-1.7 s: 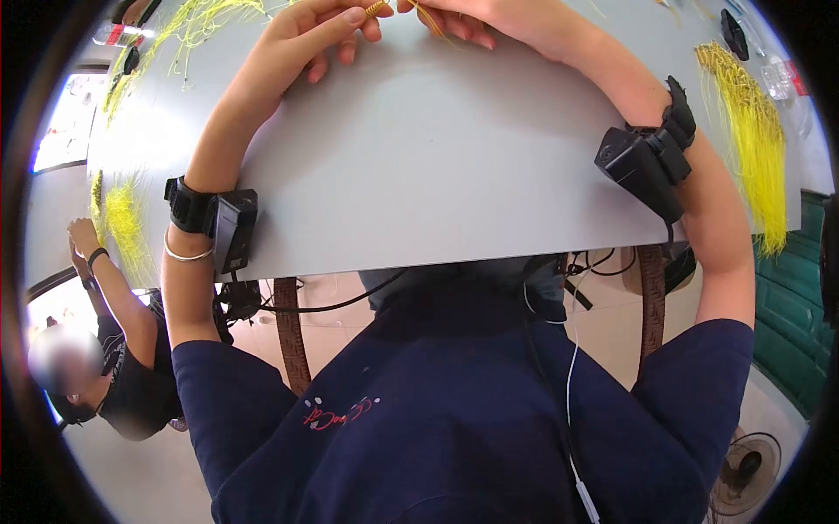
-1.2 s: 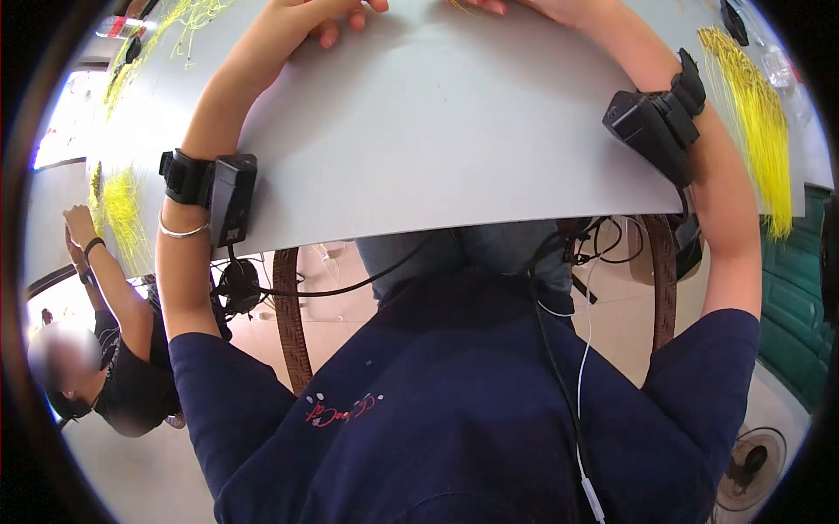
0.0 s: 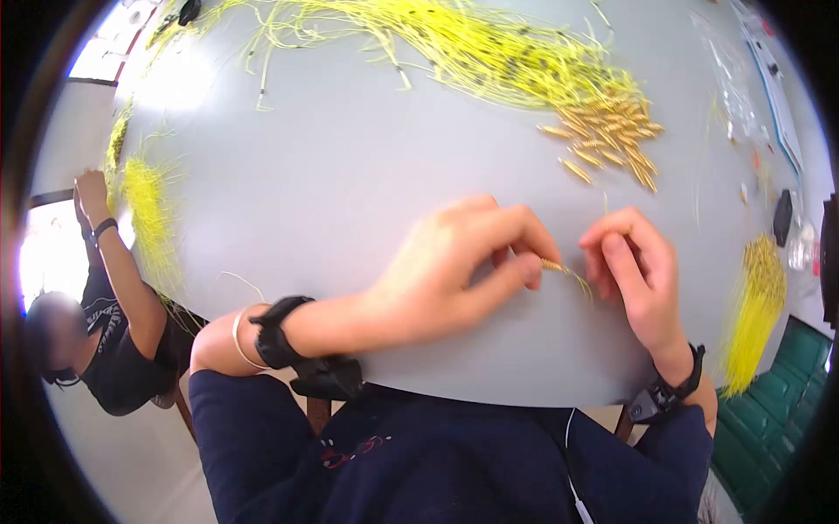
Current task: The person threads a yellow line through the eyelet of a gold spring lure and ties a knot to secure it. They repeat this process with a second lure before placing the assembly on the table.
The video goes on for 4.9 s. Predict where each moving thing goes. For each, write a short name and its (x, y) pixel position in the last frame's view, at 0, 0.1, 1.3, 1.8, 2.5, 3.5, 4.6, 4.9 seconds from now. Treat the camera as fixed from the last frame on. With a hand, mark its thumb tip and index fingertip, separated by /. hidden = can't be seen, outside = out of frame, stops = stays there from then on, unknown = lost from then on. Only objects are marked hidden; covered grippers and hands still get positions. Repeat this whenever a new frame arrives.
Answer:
gold spring lure: (551, 265) (552, 275) (547, 321) (546, 318) (540, 275) (534, 296) (538, 347) (511, 189)
yellow line with black bead: (581, 282) (583, 292) (590, 297) (588, 294) (638, 276) (595, 272) (607, 298) hidden
left hand: (527, 269)/(540, 263) (529, 277)/(546, 272) (533, 323)/(550, 316) (532, 319)/(548, 312) (518, 278)/(528, 269) (516, 302)/(516, 294) (517, 375)/(525, 362) (512, 227)/(493, 215)
right hand: (609, 233)/(588, 241) (609, 233)/(588, 243) (613, 237)/(595, 247) (624, 231)/(600, 238) (575, 279)/(575, 264) (550, 280)/(558, 271) (603, 148)/(606, 140) (567, 106)/(570, 103)

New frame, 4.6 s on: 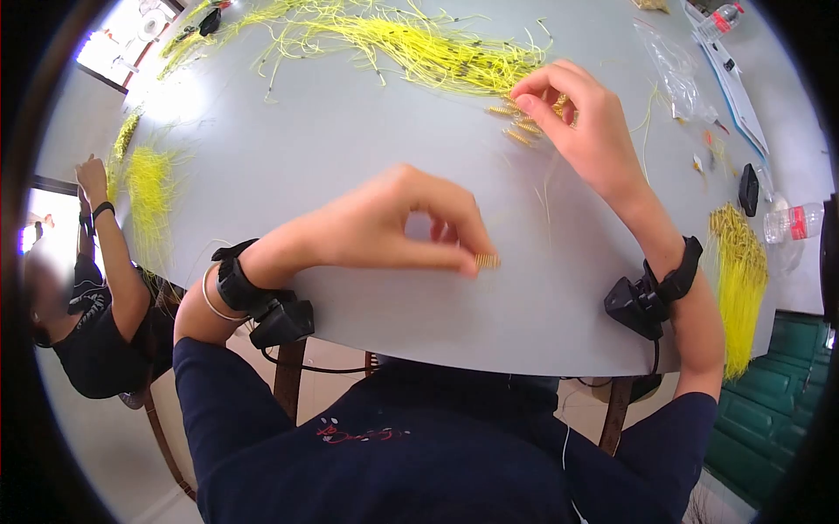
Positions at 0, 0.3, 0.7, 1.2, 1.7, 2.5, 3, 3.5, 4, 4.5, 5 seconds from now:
gold spring lure: (486, 261) (449, 128) (440, 115) (441, 116) (432, 100) (415, 84) (428, 96) (431, 100) (445, 114) (442, 109) (445, 125)
yellow line with black bead: (543, 203) hidden hidden hidden (486, 125) (443, 136) (435, 159) (434, 163) (448, 170) (446, 173) (448, 182)
yellow line with black bead: hidden hidden hidden (479, 95) (515, 79) (458, 157) (458, 182) (457, 188) (450, 100) (450, 92) (429, 111)
left hand: (468, 291)/(476, 281) (452, 156)/(438, 151) (443, 130)/(438, 128) (431, 129)/(439, 121) (430, 114)/(434, 112) (413, 87)/(431, 97) (423, 97)/(443, 112) (423, 103)/(445, 115) (434, 121)/(437, 132) (439, 116)/(434, 138) (442, 133)/(432, 144)
right hand: (525, 100)/(528, 96) (500, 84)/(504, 83) (505, 77)/(508, 74) (497, 88)/(497, 86) (527, 46)/(526, 20) (474, 106)/(479, 110) (476, 139)/(479, 135) (474, 144)/(474, 138) (461, 114)/(461, 99) (463, 114)/(473, 105) (455, 121)/(460, 111)

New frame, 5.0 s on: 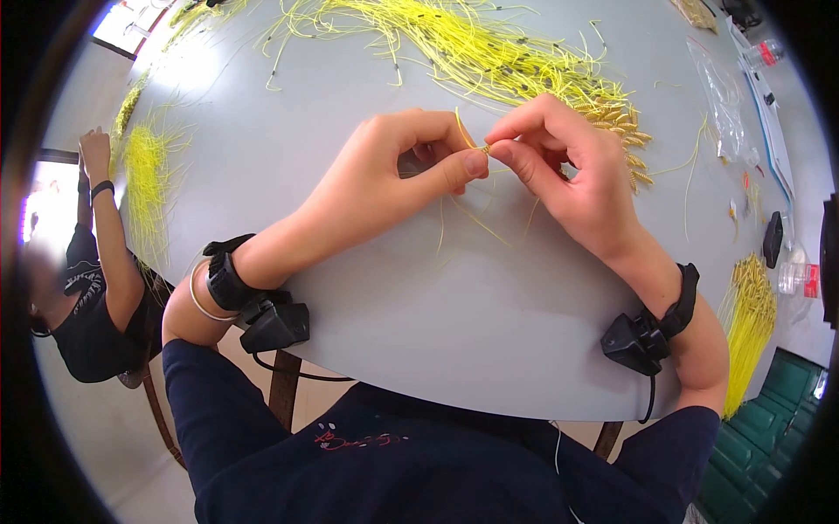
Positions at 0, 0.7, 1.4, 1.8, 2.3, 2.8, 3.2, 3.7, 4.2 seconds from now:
gold spring lure: (482, 151) (489, 188) (496, 177) (507, 165) (488, 157) (496, 177) (479, 200) (453, 234) (453, 219)
yellow line with black bead: (478, 223) (522, 245) (516, 249) (537, 235) (536, 242) (534, 250) (499, 290) (446, 294) (430, 280)
yellow line with black bead: (465, 131) (450, 210) (465, 142) (503, 131) (484, 107) (483, 145) (508, 174) (546, 207) (444, 213)
left hand: (479, 163)/(464, 170) (467, 144)/(465, 131) (482, 167)/(484, 134) (458, 159)/(485, 139) (486, 181)/(509, 85) (488, 193)/(495, 168) (481, 200)/(500, 196) (502, 201)/(527, 186) (478, 165)/(497, 172)
right hand: (497, 149)/(506, 137) (493, 168)/(502, 164) (502, 154)/(515, 154) (523, 126)/(522, 125) (505, 152)/(518, 144) (514, 144)/(519, 139) (527, 156)/(526, 138) (516, 177)/(502, 160) (515, 185)/(520, 175)

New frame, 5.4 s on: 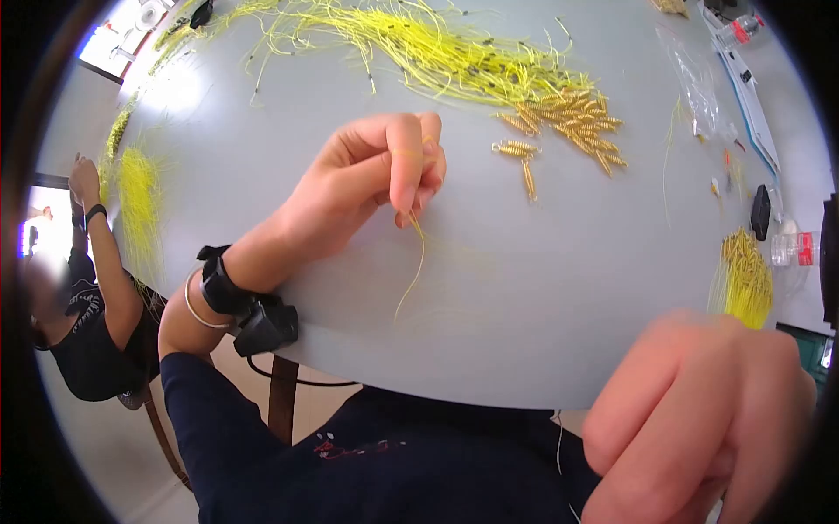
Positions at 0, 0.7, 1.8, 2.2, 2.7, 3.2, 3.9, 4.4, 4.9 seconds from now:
gold spring lure: hidden hidden (517, 194) hidden hidden hidden hidden hidden (470, 269)
yellow line with black bead: (417, 269) (442, 348) (388, 271) (404, 364) (392, 356) (378, 346) (346, 338) (326, 333) (449, 276)
yellow line with black bead: (408, 155) (460, 268) (480, 181) (528, 254) (406, 360) (456, 301) (490, 306) (555, 260) (520, 283)
left hand: (428, 157)/(381, 200) (463, 266)/(424, 300) (457, 181)/(471, 135) (487, 322)/(521, 274) (468, 317)/(444, 343) (462, 314)/(409, 336) (462, 348)/(485, 316) (469, 287)/(429, 303) (475, 339)/(499, 250)
right hand: (645, 483)/(654, 482) (523, 240)/(500, 231) (625, 164)/(602, 168) (644, 178)/(615, 176) (564, 210)/(528, 188) (496, 289)/(487, 280) (616, 229)/(593, 241) (704, 186)/(670, 199) (635, 264)/(611, 302)

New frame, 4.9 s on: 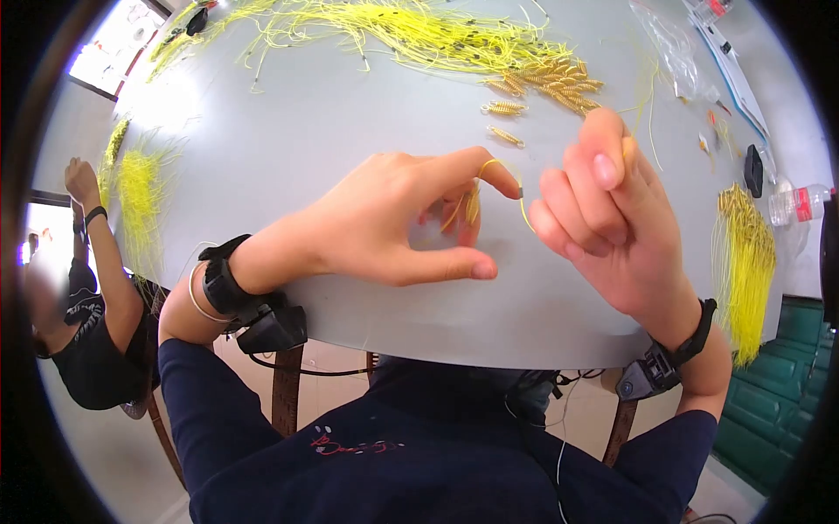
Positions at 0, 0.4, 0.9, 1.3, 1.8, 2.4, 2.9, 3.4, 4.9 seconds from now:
gold spring lure: (472, 206) (484, 215) (500, 227) (438, 178) (471, 177) (495, 194) (507, 184) hidden hidden
yellow line with black bead: (452, 215) (447, 175) (440, 125) (407, 237) (439, 252) (455, 270) (487, 270) (529, 264) hidden
yellow line with black bead: (522, 196) (503, 198) (545, 263) (542, 169) (555, 205) (595, 228) (565, 213) (529, 196) hidden
left hand: (483, 274)/(499, 190) (492, 276)/(508, 216) (480, 267)/(476, 256) (469, 190)/(454, 198) (462, 188)/(482, 141) (462, 194)/(467, 180) (490, 199)/(485, 161) (495, 281)/(496, 286) (491, 308)/(495, 314)
right hand: (624, 139)/(613, 182) (622, 162)/(601, 206) (578, 221)/(557, 234) (669, 109)/(640, 128) (520, 205)/(506, 176) (519, 193)/(521, 184) (505, 205)/(502, 185) (592, 119)/(548, 106) (748, 258)/(749, 252)

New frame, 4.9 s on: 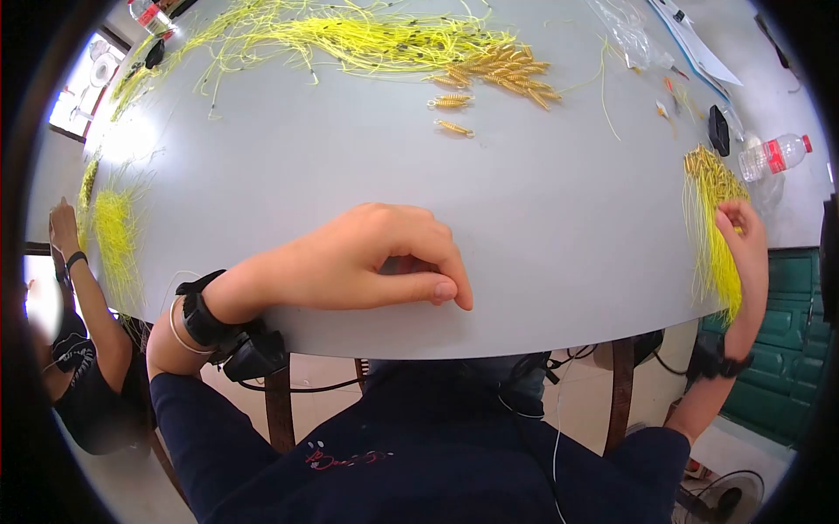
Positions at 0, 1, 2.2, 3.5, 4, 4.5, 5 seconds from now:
gold spring lure: (454, 128) (450, 127) (396, 107) hidden hidden (384, 117) (381, 113)
yellow line with black bead: hidden hidden hidden (397, 191) (414, 202) stops
yellow line with black bead: hidden hidden hidden (483, 76) (443, 83) (420, 117) (414, 112)
left hand: (454, 295)/(460, 302) (439, 214)/(451, 225) (391, 111)/(404, 110) (370, 89)/(384, 79) (254, 28)/(255, 12) (397, 126)/(396, 83) (396, 121)/(393, 82)
right hand: (722, 214)/(723, 208) (462, 133)/(471, 122) (452, 107)/(417, 85) (481, 52)/(482, 62) (452, 81)/(465, 94) (433, 124)/(444, 129) (433, 125)/(441, 127)

